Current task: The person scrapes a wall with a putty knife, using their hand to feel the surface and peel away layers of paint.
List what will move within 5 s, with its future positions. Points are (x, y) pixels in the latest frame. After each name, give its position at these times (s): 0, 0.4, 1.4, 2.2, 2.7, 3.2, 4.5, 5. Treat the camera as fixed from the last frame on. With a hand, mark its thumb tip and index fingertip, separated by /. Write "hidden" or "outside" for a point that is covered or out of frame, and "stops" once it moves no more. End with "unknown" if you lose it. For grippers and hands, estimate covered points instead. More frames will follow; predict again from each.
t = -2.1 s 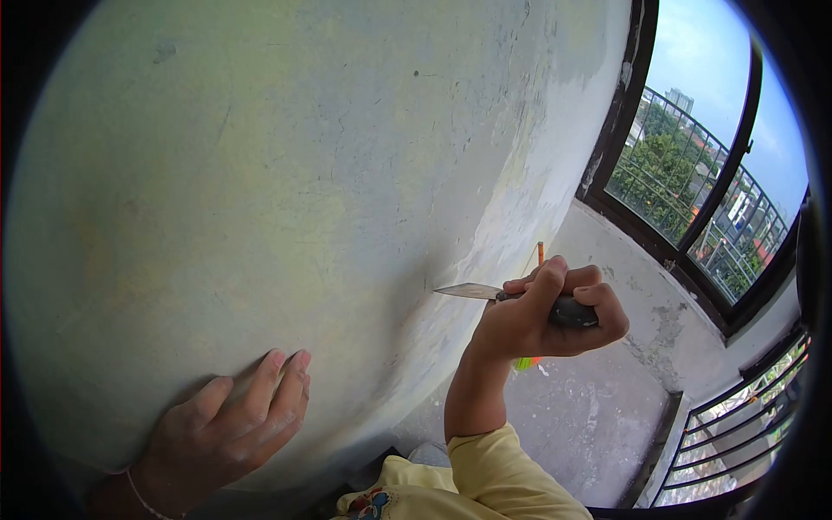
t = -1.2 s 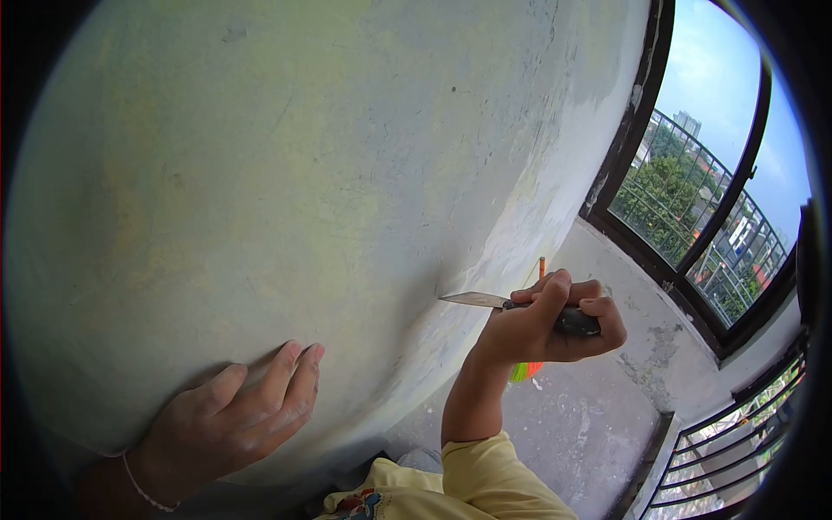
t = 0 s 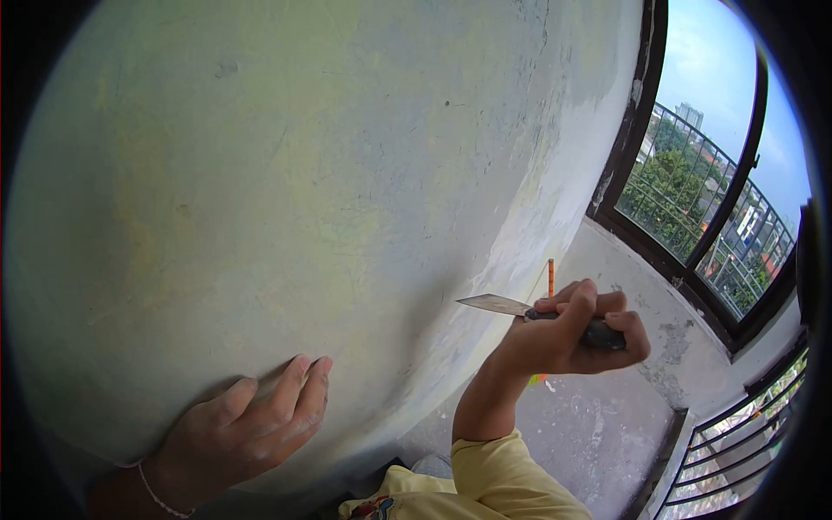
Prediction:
putty knife with black handle: (530, 313) (544, 365) (521, 312) (502, 409) (505, 327) (556, 312) (548, 253) (585, 266)
right hand: (597, 282)/(615, 317) (596, 378)/(610, 409) (542, 293)/(570, 317) (491, 432)/(521, 462) (508, 311)/(547, 335) (583, 292)/(612, 312) (572, 223)/(599, 245) (617, 238)/(636, 267)

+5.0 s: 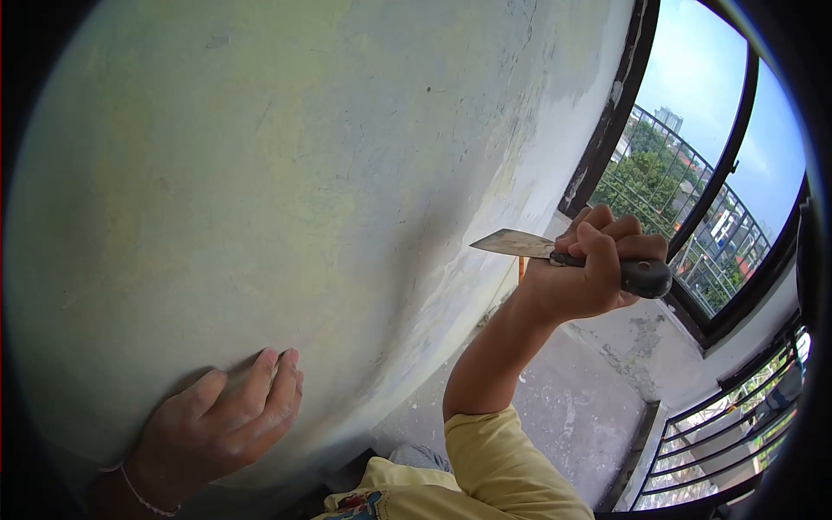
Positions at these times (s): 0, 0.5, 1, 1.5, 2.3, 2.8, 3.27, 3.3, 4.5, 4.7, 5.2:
putty knife with black handle: (559, 255) (489, 251) (497, 326) (479, 394) (425, 427) (413, 395) (410, 423) (394, 404) (458, 402) (430, 379) (449, 387)
left hand: (265, 394)/(275, 377) (260, 391)/(273, 374) (233, 387)/(264, 349) (400, 315)/(411, 264) (258, 484)/(261, 457) unknown
right hand: (591, 228)/(609, 257) (478, 227)/(492, 246) (514, 303)/(540, 316) (481, 368)/(498, 374) (408, 462)/(438, 478) (401, 435)/(437, 447) (388, 433)/(427, 452) (386, 430)/(424, 448) (481, 434)/(506, 434) (452, 400)/(482, 403) (474, 413)/(503, 417)

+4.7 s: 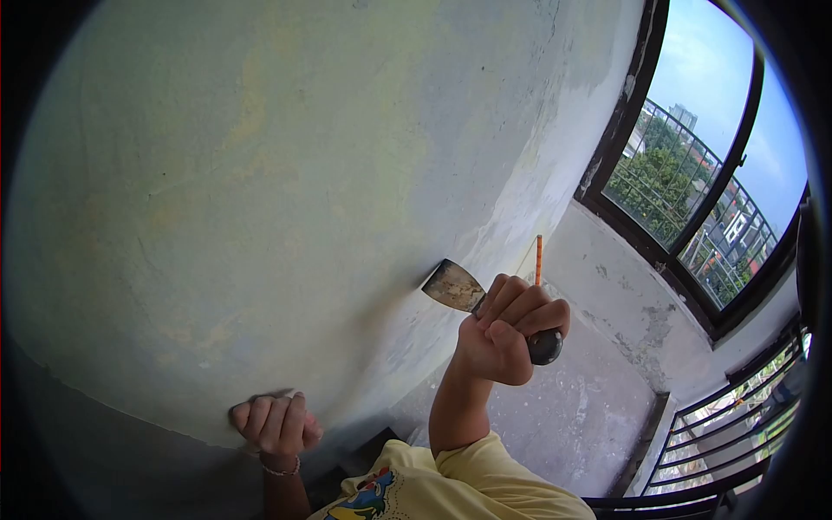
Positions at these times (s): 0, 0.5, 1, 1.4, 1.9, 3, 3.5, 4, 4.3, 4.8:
putty knife with black handle: (485, 307) (504, 310) (507, 301) (545, 326) (495, 276) (531, 303) (504, 290) (481, 281) (498, 278) (527, 296)
right hand: (505, 324)/(530, 328) (526, 332)/(549, 338) (537, 308)/(553, 313) (574, 345)/(588, 350) (504, 264)/(520, 276) (561, 306)/(575, 314) (520, 293)/(539, 298) (486, 273)/(509, 278) (515, 275)/(533, 283) (571, 300)/(579, 307)

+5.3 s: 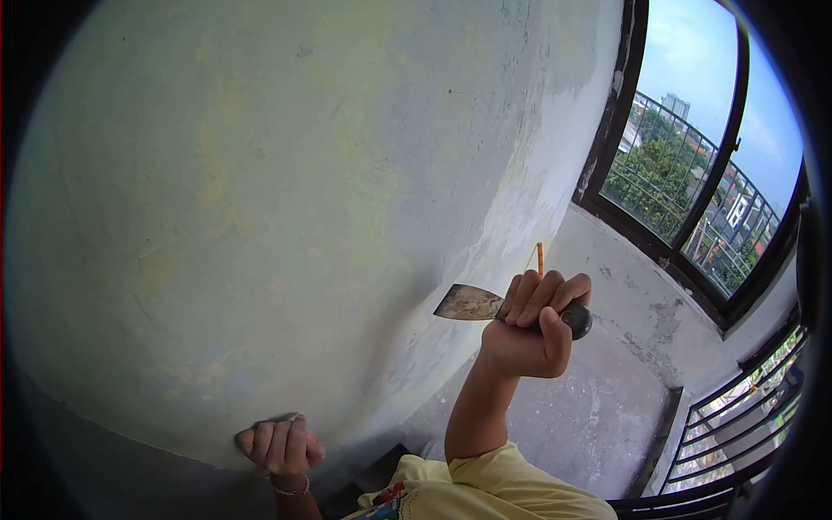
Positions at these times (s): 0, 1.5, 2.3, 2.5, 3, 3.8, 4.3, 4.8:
putty knife with black handle: (507, 309) (500, 357) (453, 320) (486, 346) (450, 337) (481, 327) (476, 335) (461, 326)
right hand: (547, 307)/(555, 307) (526, 398)/(548, 402) (472, 330)/(494, 334) (514, 369)/(535, 373) (464, 358)/(491, 360) (505, 347)/(534, 347) (502, 364)/(528, 364) (473, 335)/(497, 339)

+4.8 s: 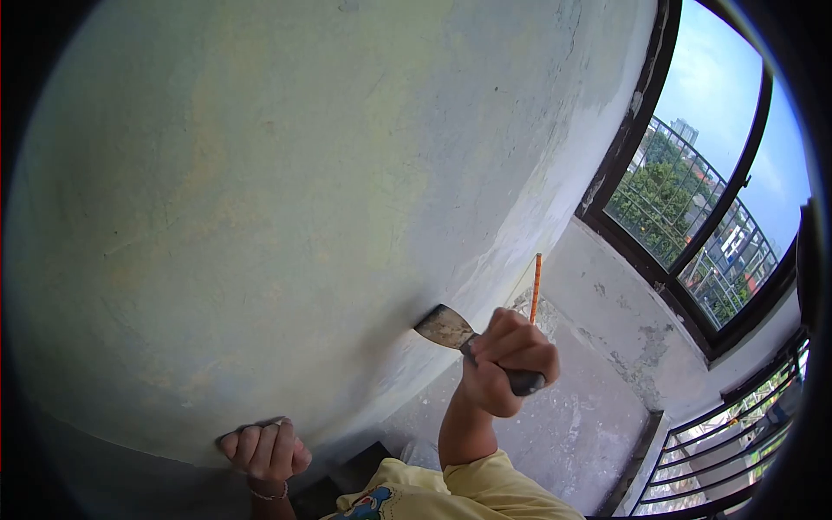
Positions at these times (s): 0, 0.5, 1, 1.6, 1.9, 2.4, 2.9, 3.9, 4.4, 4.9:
putty knife with black handle: (473, 346) (467, 401) (477, 356) (585, 318) (554, 274) (562, 270) (547, 267) (545, 280) (569, 287) (570, 278)
left hand: (290, 436)/(282, 420) (290, 438)/(283, 422) (294, 437)/(281, 422) (294, 438)/(284, 424) (292, 439)/(285, 425) (295, 439)/(284, 423) (294, 441)/(285, 426) (295, 436)/(284, 421) (304, 439)/(296, 425) (306, 441)/(297, 431)
right hand: (485, 357)/(509, 363) (466, 432)/(489, 446) (482, 382)/(500, 393) (622, 337)/(632, 339) (586, 265)/(597, 270) (602, 266)/(611, 274) (584, 264)/(597, 269) (583, 274)/(592, 278) (599, 278)/(608, 287) (581, 270)/(595, 276)

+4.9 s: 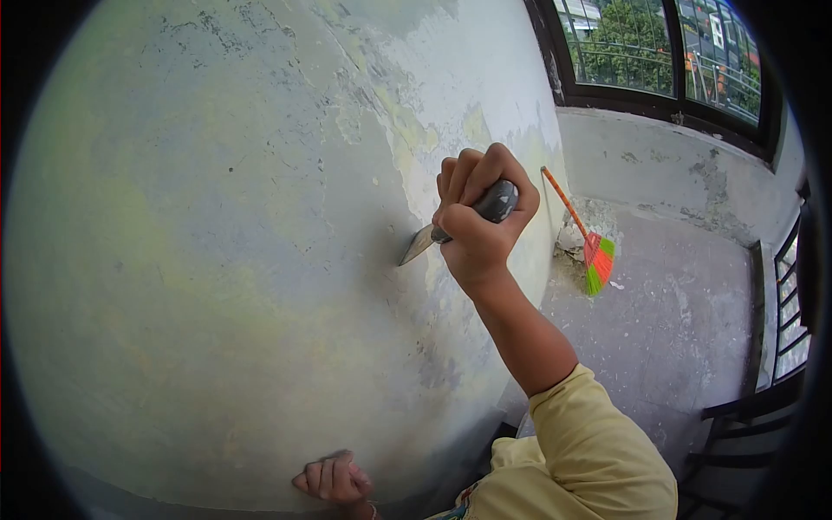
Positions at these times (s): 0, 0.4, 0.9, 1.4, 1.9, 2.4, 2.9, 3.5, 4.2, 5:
putty knife with black handle: (442, 230) (422, 233) (444, 278) (475, 337) (438, 371) (379, 414) (387, 425) (388, 428) (387, 418) (367, 417)
left hand: (345, 466)/(345, 460) (332, 472)/(329, 465) (335, 469)/(334, 460) (335, 470)/(331, 458) (334, 480)/(336, 469) stops
right hand: (453, 211)/(479, 202) (413, 230)/(439, 225) (467, 257)/(492, 236) (495, 326)/(513, 325) (476, 335)/(486, 357) (389, 406)/(412, 422) (409, 422)/(422, 441) (409, 417)/(429, 438) (405, 398)/(428, 416) (375, 388)/(400, 412)

